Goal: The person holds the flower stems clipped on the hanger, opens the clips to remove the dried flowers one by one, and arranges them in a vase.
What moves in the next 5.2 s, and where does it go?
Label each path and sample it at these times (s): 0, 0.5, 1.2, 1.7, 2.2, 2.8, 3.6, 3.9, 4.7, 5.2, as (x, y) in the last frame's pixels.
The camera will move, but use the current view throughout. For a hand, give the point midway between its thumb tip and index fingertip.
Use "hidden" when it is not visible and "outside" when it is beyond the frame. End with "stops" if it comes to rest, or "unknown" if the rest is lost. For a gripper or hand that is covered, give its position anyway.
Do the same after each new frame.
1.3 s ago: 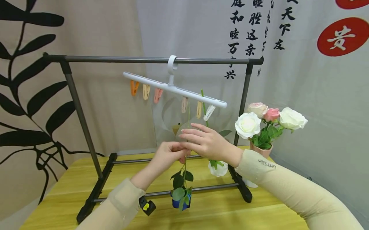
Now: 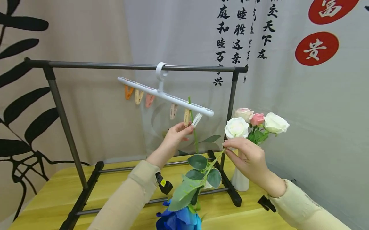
blue rose with stem: (179, 217) (315, 117) (361, 68) (350, 75) (331, 84) (284, 106) (294, 142) (293, 139) (293, 126) (294, 130)
white rose with long stem: (206, 181) (215, 177) (212, 177) stops
right hand: (221, 148) (256, 124) (290, 102) (272, 125) (267, 130) (256, 144) (255, 154) (256, 150) (258, 148) (260, 146)

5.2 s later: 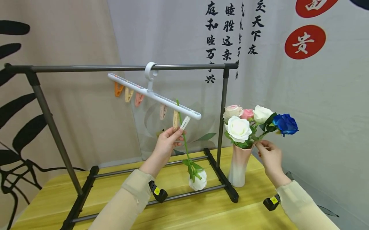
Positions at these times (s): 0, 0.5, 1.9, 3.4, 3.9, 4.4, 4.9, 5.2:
blue rose with stem: (284, 125) (279, 127) (264, 136) stops
white rose with long stem: (197, 179) (196, 179) (211, 179) (175, 216) (170, 221) (169, 226) (152, 224) (155, 225)
left hand: (180, 131) (179, 131) (193, 133) (176, 156) (173, 159) (172, 163) (168, 169) (171, 174)
right hand: (253, 142) (250, 144) (190, 111) (184, 128) (170, 149) (167, 157) (173, 150) (173, 157)

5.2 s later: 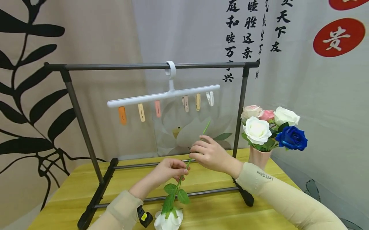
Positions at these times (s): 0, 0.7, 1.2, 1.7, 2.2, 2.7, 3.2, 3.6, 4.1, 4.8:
white rose with long stem: (168, 218) (162, 218) (140, 199) (150, 121) outside (342, 2) (368, 11) outside (345, 71) (340, 82)
left hand: (185, 171) (182, 168) (163, 154) (169, 156) (199, 155) (233, 155) (248, 155) (254, 158) (254, 160) (257, 161)
right hand: (188, 155) (189, 161) (189, 147) (202, 120) (239, 90) (266, 105) (275, 115) (277, 128) (278, 135) (285, 136)

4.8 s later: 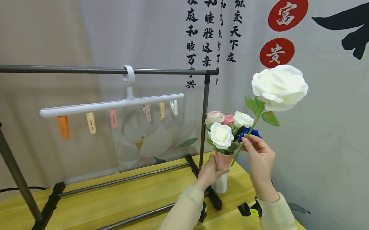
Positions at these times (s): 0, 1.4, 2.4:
white rose with long stem: (279, 88) (288, 107) (240, 133)
right hand: (241, 137) (234, 139) (229, 151)

